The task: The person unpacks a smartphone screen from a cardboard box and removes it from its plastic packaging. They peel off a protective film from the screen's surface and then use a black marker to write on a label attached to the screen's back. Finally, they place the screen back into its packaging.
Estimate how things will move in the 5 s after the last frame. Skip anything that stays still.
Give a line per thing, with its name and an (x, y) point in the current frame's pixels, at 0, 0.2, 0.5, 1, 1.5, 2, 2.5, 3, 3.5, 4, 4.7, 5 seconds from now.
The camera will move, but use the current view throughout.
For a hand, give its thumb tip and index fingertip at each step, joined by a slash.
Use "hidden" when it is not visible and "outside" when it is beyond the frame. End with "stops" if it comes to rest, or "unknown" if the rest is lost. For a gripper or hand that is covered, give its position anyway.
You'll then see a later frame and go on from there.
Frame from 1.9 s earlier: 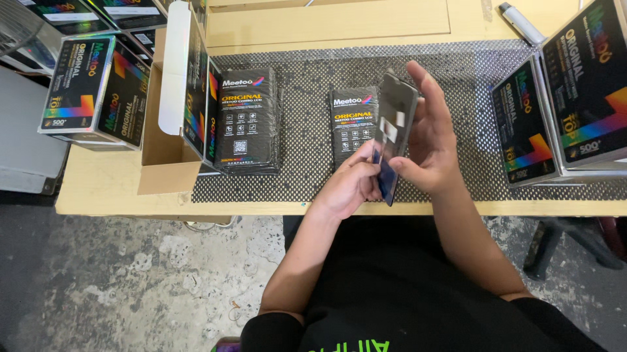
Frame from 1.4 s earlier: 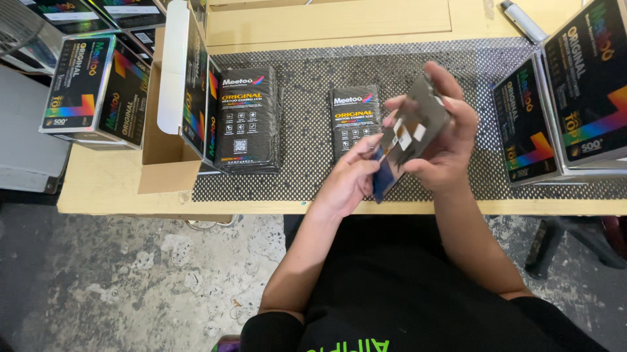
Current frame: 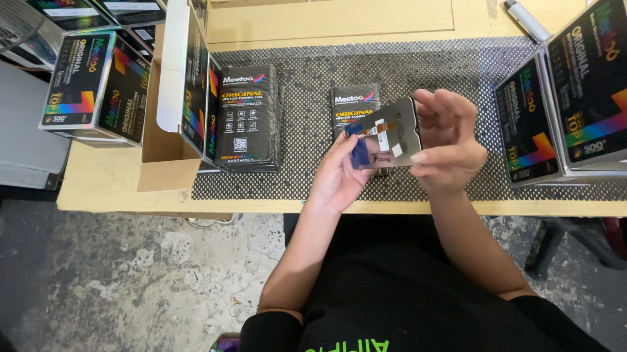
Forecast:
smartphone screen: (385, 135) (382, 134) (371, 125) (375, 102) (393, 118) (379, 119) (394, 119) (395, 121) (396, 122) (399, 127) (394, 152) (396, 160)
left hand: (358, 133)/(358, 132) (355, 134)/(356, 134) (350, 128)/(352, 131) (350, 148)/(338, 135) (398, 165)/(379, 154) (383, 164)/(359, 161) (420, 188)/(412, 145) (419, 186)/(426, 164) (421, 194)/(426, 186) (417, 195)/(421, 190) (406, 145)/(412, 141) (407, 137)/(417, 133)
right hand: (406, 175)/(413, 160) (404, 172)/(413, 158) (383, 157)/(402, 142) (396, 116)/(433, 62) (403, 117)/(398, 74) (385, 132)/(397, 73) (397, 125)/(379, 91) (401, 123)/(375, 91) (401, 133)/(373, 92) (403, 141)/(376, 91) (402, 162)/(374, 106) (401, 172)/(376, 115)

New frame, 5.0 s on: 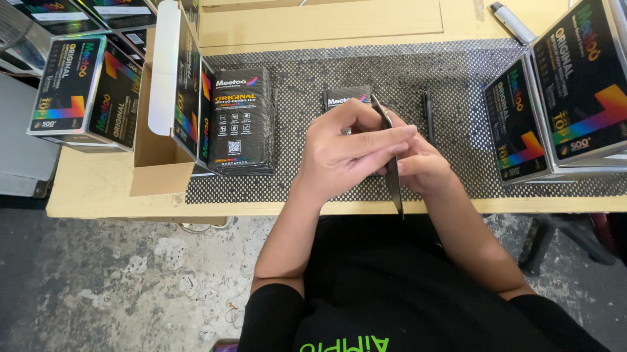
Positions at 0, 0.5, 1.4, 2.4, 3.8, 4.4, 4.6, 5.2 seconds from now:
smartphone screen: (389, 158) (382, 150) (379, 117) (333, 112) (375, 165) (385, 134) (382, 139) (380, 132)
left hand: (399, 135)/(408, 131) (392, 147)/(395, 135) (359, 154)/(365, 141) (329, 150)/(335, 134) (297, 152)/(348, 161) (323, 156)/(324, 147) (320, 154)/(318, 141) (334, 157)/(328, 140)
right hand: (394, 171)/(368, 115) (381, 168)/(373, 99) (375, 127)/(404, 70) (355, 164)/(358, 105) (417, 155)/(422, 162) (422, 141)/(430, 134) (419, 141)/(426, 133) (445, 132)/(444, 127)

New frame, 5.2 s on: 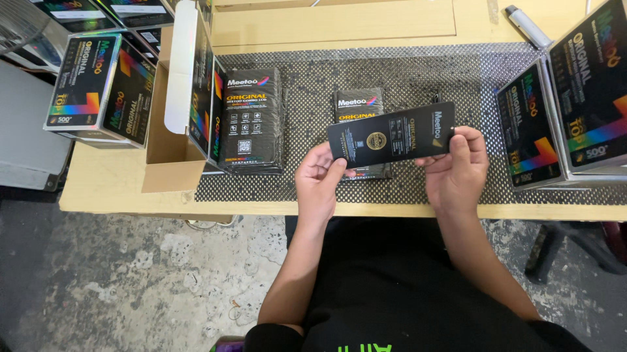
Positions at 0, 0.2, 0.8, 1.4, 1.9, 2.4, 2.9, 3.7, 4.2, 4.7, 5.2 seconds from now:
clear printed protective film: (392, 135) (392, 133) (401, 137) (382, 137) (361, 153) (365, 169) (386, 170) (389, 166) (391, 163) (388, 164) (388, 168)
left hand: (345, 159)/(339, 143) (347, 161)/(339, 144) (353, 161)/(352, 149) (342, 158)/(339, 148) (339, 152)/(335, 141) (337, 151)/(335, 141) (339, 153)/(338, 142) (337, 152)/(338, 137) (337, 151)/(336, 130) (335, 154)/(326, 132) (336, 155)/(326, 131)
right hand: (458, 137)/(457, 132) (462, 135)/(460, 130) (460, 129)/(467, 137) (388, 151)/(394, 153) (348, 193)/(354, 197) (385, 218)/(391, 223) (439, 191)/(443, 193) (450, 176)/(447, 173) (450, 171)/(445, 169) (444, 169)/(444, 171) (443, 174)/(443, 178)

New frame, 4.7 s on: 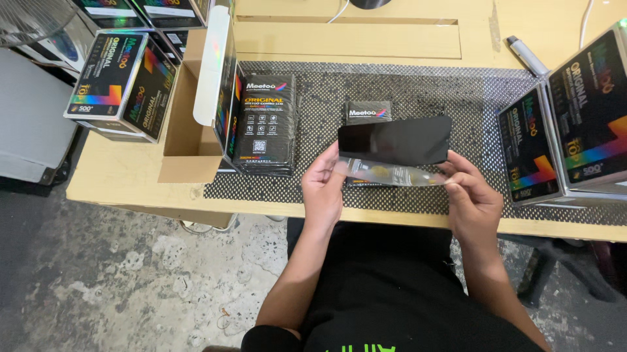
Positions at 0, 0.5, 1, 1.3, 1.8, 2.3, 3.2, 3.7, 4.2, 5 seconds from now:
smartphone screen: (395, 143) (395, 143) (396, 144) (396, 144) (395, 144) (396, 144) (399, 152) (399, 154) (399, 158) (397, 160)
clear printed protective film: (394, 175) (394, 179) (397, 181) (397, 183) (395, 182) (395, 183) (399, 177) (398, 181) (400, 165) (397, 160)
right hand: (448, 183)/(447, 185) (447, 188)/(447, 191) (447, 194)/(447, 194) (447, 197)/(446, 196) (447, 193)/(447, 193) (447, 195)/(447, 194) (454, 182)/(456, 183) (454, 188)/(454, 188) (457, 178)/(457, 178) (457, 185)/(468, 167)

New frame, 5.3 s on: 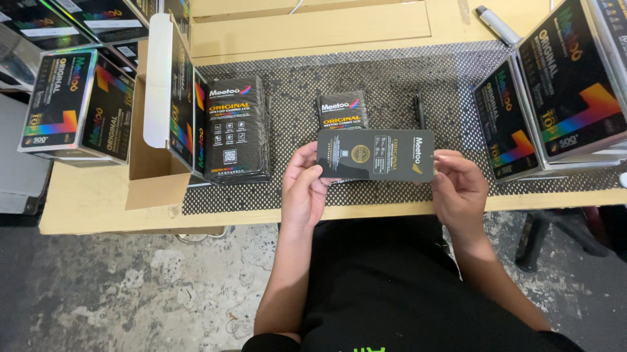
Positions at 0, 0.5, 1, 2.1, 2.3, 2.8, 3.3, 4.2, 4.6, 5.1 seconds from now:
smartphone screen: (375, 155) (376, 156) (375, 157) (381, 175) (382, 177) (381, 150) (378, 143) (377, 151) (379, 163) (379, 172)
clear printed protective film: (375, 155) (376, 156) (375, 157) (381, 173) (382, 174) (381, 144) (377, 133) (377, 134) (379, 140) (379, 148)
left hand: (319, 167)/(318, 145) (318, 168)/(318, 145) (316, 168)/(318, 145) (332, 170)/(334, 146) (335, 169)/(338, 149) (329, 143)/(332, 133) (320, 136)/(325, 126) (313, 139)/(319, 128) (321, 146)/(326, 136) (328, 154)/(333, 146)
right hand: (436, 172)/(444, 160) (432, 175)/(438, 168) (432, 176)/(436, 174) (442, 176)/(441, 180) (443, 174)/(444, 179) (442, 130)/(442, 135) (441, 116)/(441, 118) (440, 122)/(444, 125) (443, 122)/(446, 126) (449, 121)/(451, 123)

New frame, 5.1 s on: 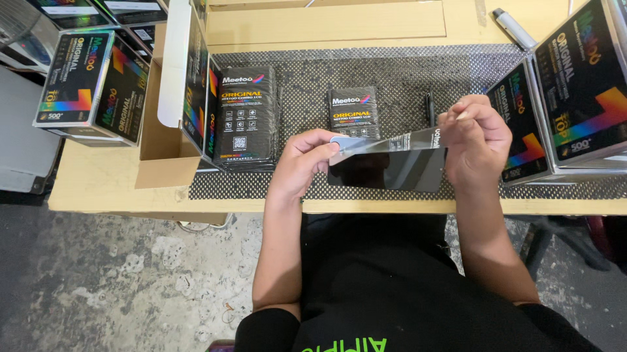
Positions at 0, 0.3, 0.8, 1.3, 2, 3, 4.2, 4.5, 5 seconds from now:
smartphone screen: (386, 166) (386, 169) (386, 164) (375, 142) (375, 114) (388, 116) (383, 131) stops
clear printed protective film: (387, 143) (394, 150) (386, 164) (375, 141) (380, 125) (388, 116) (383, 131) stops
left hand: (336, 146)/(341, 138) (339, 146)/(345, 143) (332, 143)/(340, 137) (325, 133)/(333, 124) (348, 155)/(340, 138) (350, 159)/(343, 141) (373, 183)/(365, 147) stops
right hand: (460, 119)/(461, 121) (470, 127)/(468, 130) (457, 184)/(450, 184) (465, 176)/(464, 177) (369, 195)/(360, 155) (428, 134)/(448, 84) (381, 163)/(378, 146) (391, 160)/(383, 149) (404, 153)/(386, 142)

